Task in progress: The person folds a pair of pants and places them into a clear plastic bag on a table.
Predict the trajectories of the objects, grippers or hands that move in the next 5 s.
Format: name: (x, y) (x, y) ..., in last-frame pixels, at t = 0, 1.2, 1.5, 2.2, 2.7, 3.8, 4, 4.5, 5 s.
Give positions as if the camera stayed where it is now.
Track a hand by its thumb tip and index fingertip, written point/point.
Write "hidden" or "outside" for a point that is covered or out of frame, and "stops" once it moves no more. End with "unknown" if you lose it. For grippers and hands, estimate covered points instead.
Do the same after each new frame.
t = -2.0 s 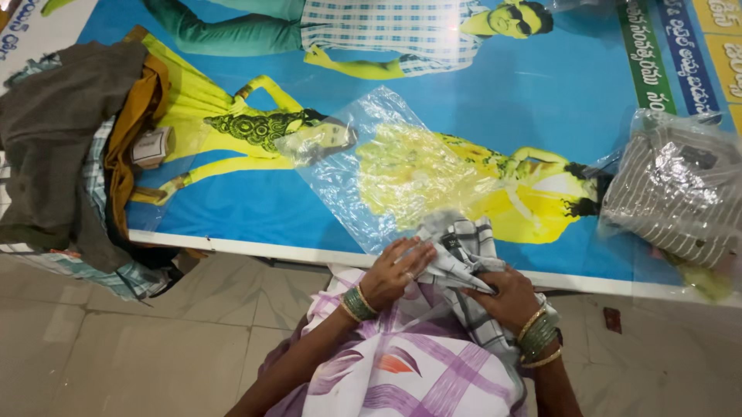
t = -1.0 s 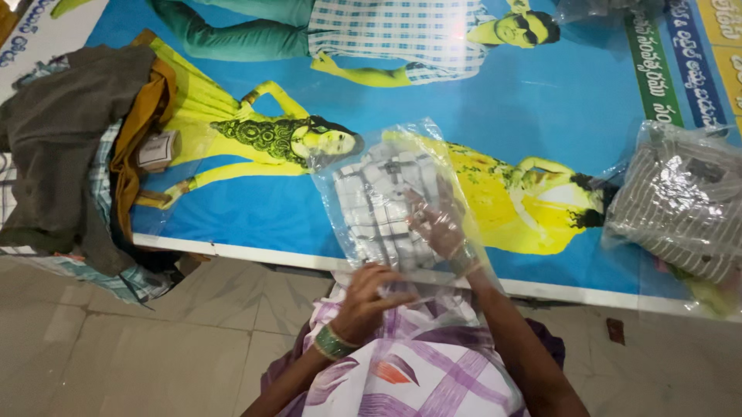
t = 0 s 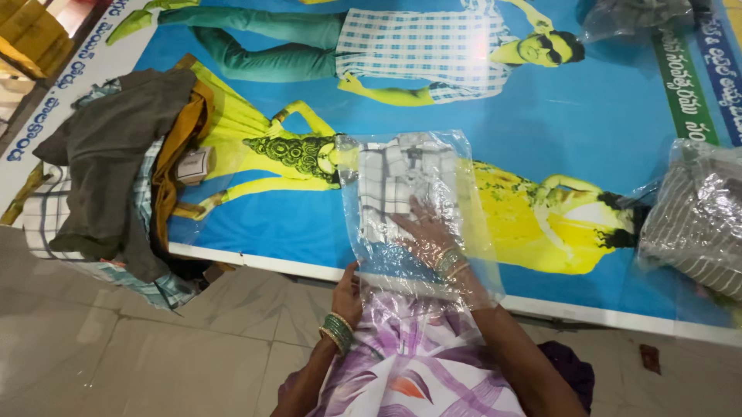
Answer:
bagged grey striped shirt: (699, 220) (699, 220) (699, 220) (699, 220) (699, 220) (699, 220) (699, 220) (699, 220) outside
left hand: (369, 286)/(361, 260) (361, 301)/(371, 281) (347, 302)/(370, 295) (362, 307)/(367, 300) (359, 309)/(365, 300) (405, 260)/(403, 232) (356, 269)/(344, 241) (370, 244)/(337, 217) (374, 252)/(366, 229)
right hand: (402, 240)/(392, 213) (419, 265)/(409, 241) (416, 249)/(418, 223) (383, 256)/(368, 232) (397, 284)/(396, 245) (438, 240)/(442, 214) (459, 257)/(467, 231) (570, 236)/(607, 210) (633, 234)/(681, 212)

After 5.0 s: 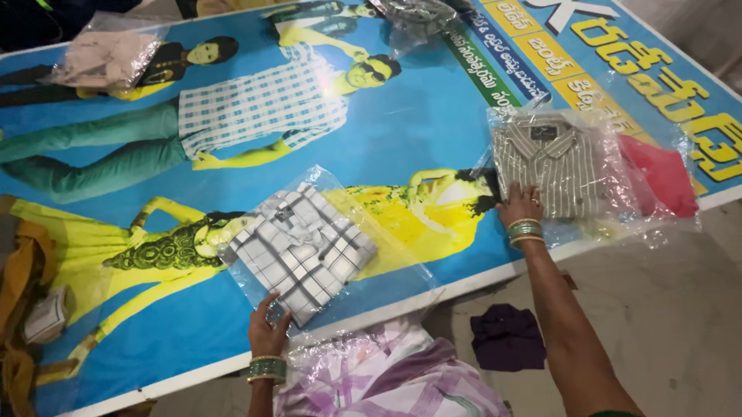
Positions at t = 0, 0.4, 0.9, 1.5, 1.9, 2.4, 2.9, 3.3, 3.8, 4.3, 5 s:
bagged grey striped shirt: (551, 168) (529, 157) (361, 238) (351, 249) (350, 250) (347, 246) (333, 265) (330, 269) hidden hidden hidden
bagged dusty pink shirt: hidden (578, 171) (578, 171) (578, 171) (578, 171) (574, 155) (358, 228) (319, 255) (319, 276) (328, 260) (341, 240)
clear plastic bag with printed label: hidden hidden (509, 137) (509, 137) (509, 137) (509, 137) (509, 137) (509, 137) (509, 137) (509, 137) (529, 142)
left hand: (291, 315)/(274, 295) (307, 319)/(298, 290) (341, 319)/(342, 292) (337, 304)/(333, 319) (333, 302)/(328, 317) (330, 301)/(327, 317) (334, 304)/(334, 317) (334, 308)/(326, 324) (332, 314)/(332, 312) (280, 323)/(303, 308) (310, 300)/(308, 302)
right hand: (495, 203)/(517, 174) (516, 187)/(525, 175) (363, 298)/(355, 273) (368, 331)/(362, 320) (512, 198)/(535, 171) (555, 170)/(559, 172) (406, 248)/(399, 235) (375, 237)/(374, 231) (332, 336)/(318, 312) (444, 234)/(447, 219) (492, 201)/(505, 188)

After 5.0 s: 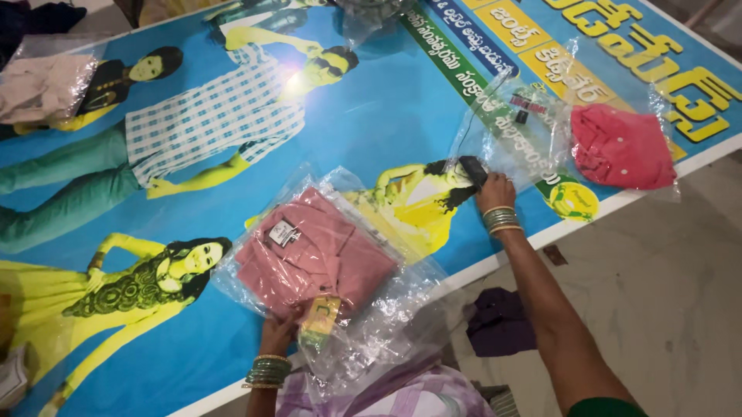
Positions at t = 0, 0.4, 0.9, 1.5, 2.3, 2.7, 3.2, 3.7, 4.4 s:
bagged dusty pink shirt: (313, 261) (313, 257) (443, 186) (483, 167) stops
black mobile phone: (474, 173) (513, 152) outside (447, 241) (376, 250) (375, 265) (523, 161) (590, 121) hidden
clear plastic bag with printed label: (510, 130) (526, 109) (497, 20) (364, 223) (354, 263) (396, 242) (536, 112) (606, 115) hidden
left hand: (298, 312)/(297, 314) (299, 306)/(298, 300) (425, 220)/(419, 230) (324, 244)/(350, 234) (343, 282)/(343, 248) (343, 290)/(347, 262) (329, 286)/(350, 248) (304, 346)/(298, 320) (297, 334)/(291, 319)
right hand: (479, 187)/(491, 173) (506, 169)/(513, 163) (572, 44)/(588, 21) (447, 261)/(445, 246) (380, 265)/(393, 244) (377, 291)/(384, 254) (499, 181)/(534, 156) (580, 136)/(609, 131) (521, 167)/(534, 156)

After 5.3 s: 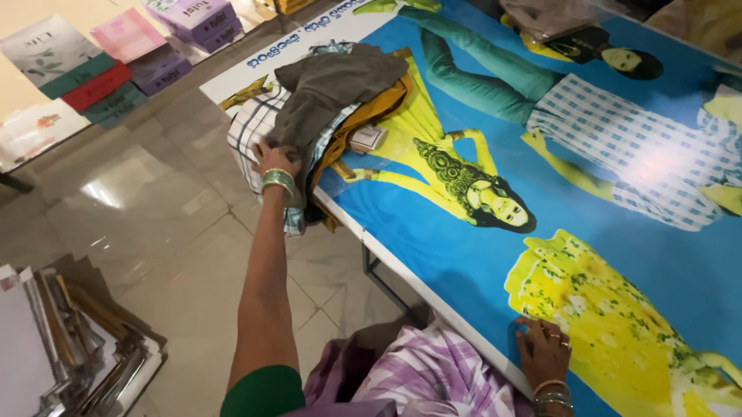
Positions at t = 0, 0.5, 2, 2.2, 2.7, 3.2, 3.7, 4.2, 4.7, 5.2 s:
olive grey pants: (330, 95) (371, 123) (470, 274) (515, 277) (519, 295) (523, 282) (479, 270) (464, 290) (535, 311) (590, 392)
left hand: (298, 156)/(289, 140) (460, 193)/(465, 177) (469, 229)/(472, 212) (619, 267)/(643, 219) (453, 248)/(457, 227) (462, 372)/(465, 310) (444, 305)/(455, 284) (449, 310)/(462, 314) (428, 281)/(436, 264) (385, 263)/(401, 239)
right hand: (518, 334)/(521, 322) (540, 334)/(550, 327) (542, 357)/(550, 350) (555, 362)/(564, 350) outside (602, 368)/(594, 324) (658, 309)/(671, 298) (507, 317)/(524, 282) (661, 339)/(678, 325) (703, 345)/(730, 335)

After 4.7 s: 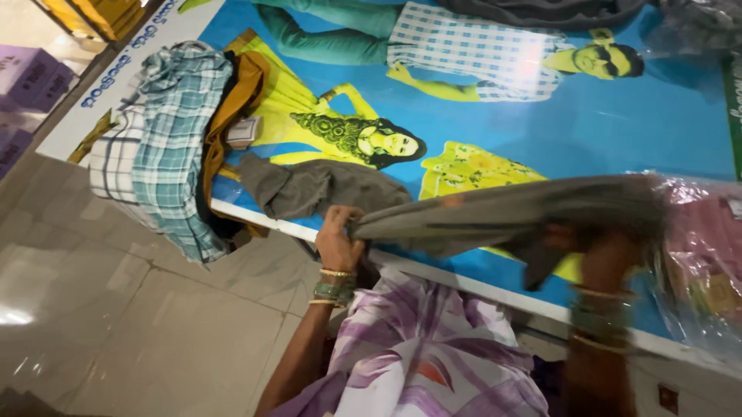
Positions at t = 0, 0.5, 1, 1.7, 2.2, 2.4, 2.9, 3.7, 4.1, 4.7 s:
olive grey pants: (446, 218) (516, 264) (540, 279) (452, 199) (436, 192) (438, 203) (440, 215) (448, 206) (448, 211) (434, 205)
left hand: (356, 236)/(356, 218) (321, 241)/(326, 213) (354, 229)/(365, 212) (306, 123)/(289, 101) (324, 196)/(303, 180) (312, 197)/(294, 192) (273, 168)/(246, 167) (282, 108)/(261, 85) (329, 142)/(316, 123) (235, 146)/(224, 143)
right hand: (556, 199)/(563, 183) (587, 191)/(600, 174) (628, 189)/(651, 170) (654, 179)/(694, 161) (561, 252)/(579, 237) (573, 281)/(592, 267) (570, 218)/(582, 204) (566, 201)/(583, 184) (569, 197)/(589, 181) (575, 196)/(592, 183)

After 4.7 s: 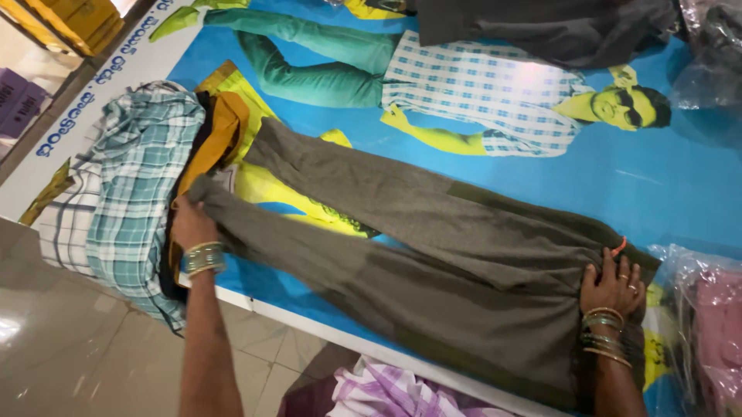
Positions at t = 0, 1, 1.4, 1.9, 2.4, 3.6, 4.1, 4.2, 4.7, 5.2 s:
left hand: (203, 204)/(191, 201) (330, 279)/(315, 244) (316, 292)/(303, 251) (482, 318)/(494, 292) (495, 339)/(505, 316) (307, 168)/(290, 149) (275, 164)/(261, 146) (286, 169)/(270, 148) (367, 240)/(361, 212) (302, 254)/(290, 229)
right hand: (589, 261)/(608, 247) (549, 322)/(574, 300) (562, 346)/(588, 323) (530, 324)/(551, 298) (585, 322)/(603, 309) (574, 265)/(595, 247) (576, 265)/(598, 248) (576, 265)/(598, 247) (551, 298)/(571, 276) (581, 409)/(610, 373)

